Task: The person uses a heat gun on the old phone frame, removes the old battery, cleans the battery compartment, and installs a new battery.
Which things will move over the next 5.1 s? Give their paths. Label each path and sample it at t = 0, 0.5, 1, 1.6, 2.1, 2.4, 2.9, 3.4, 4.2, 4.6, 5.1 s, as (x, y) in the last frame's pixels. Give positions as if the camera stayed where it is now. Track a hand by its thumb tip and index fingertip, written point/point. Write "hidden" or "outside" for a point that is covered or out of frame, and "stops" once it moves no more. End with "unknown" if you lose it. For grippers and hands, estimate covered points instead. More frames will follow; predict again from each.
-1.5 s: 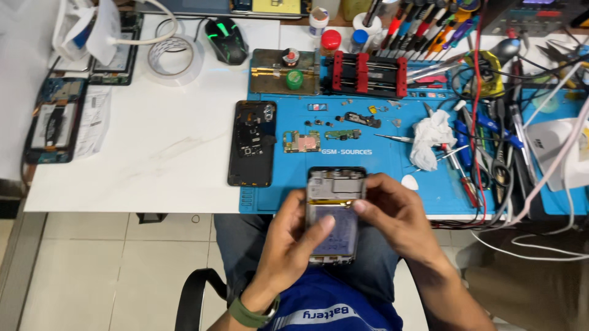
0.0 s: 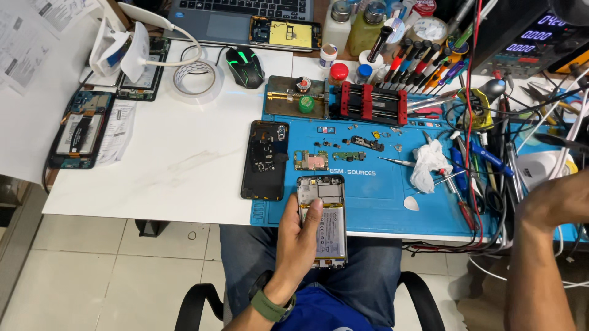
opened phone frame with battery: (323, 221) (329, 221) (326, 221) (332, 213) (343, 219) (343, 217) (338, 208) (346, 227) (362, 237) (365, 238) (351, 224)
small black cleaning brush: hidden outside outside (382, 188) (380, 209) (374, 207) (376, 210) (385, 206) (371, 220) (370, 219) (363, 206)
left hand: (319, 208)/(325, 200) (322, 207)/(317, 196) (318, 209)/(306, 192) (326, 215)/(313, 183) (339, 223)/(327, 192) (338, 221)/(327, 190) (342, 226)/(324, 199) (343, 228)/(331, 193) (352, 237)/(353, 204) (355, 237)/(350, 201) (335, 226)/(331, 217)

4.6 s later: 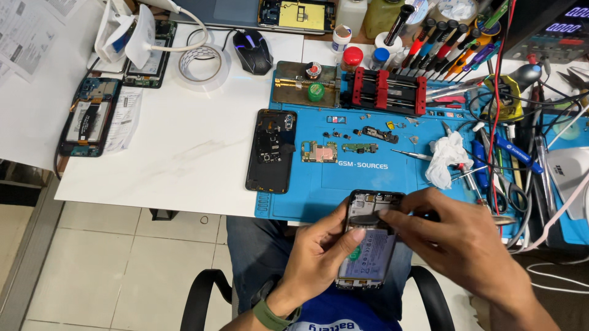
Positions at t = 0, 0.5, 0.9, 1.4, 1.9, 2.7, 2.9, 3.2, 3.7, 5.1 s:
opened phone frame with battery: (370, 239) (356, 223) (358, 224) (361, 227) (359, 223) (358, 223) (358, 224) (355, 225) (358, 230) (361, 221)
small black cleaning brush: (376, 219) (369, 205) (365, 208) (361, 210) (389, 191) (372, 196) (373, 197) (405, 194) (384, 196) (367, 199)
left hand: (359, 238)/(356, 199) (339, 225)/(335, 215) (332, 219)/(331, 200) (334, 217)/(334, 213) (339, 220)/(329, 201) (352, 228)/(331, 195) (352, 228)/(330, 195) (348, 228)/(328, 193) (351, 229)/(331, 194) (355, 221)/(338, 184)
right hand: (405, 230)/(391, 221) (388, 220)/(380, 203) (382, 221)/(376, 207) (374, 223)/(368, 215) (401, 208)/(397, 197) (392, 208)/(387, 197) (392, 208)/(385, 195) (415, 207)/(412, 197) (399, 204)/(397, 195) (384, 207)/(376, 202)

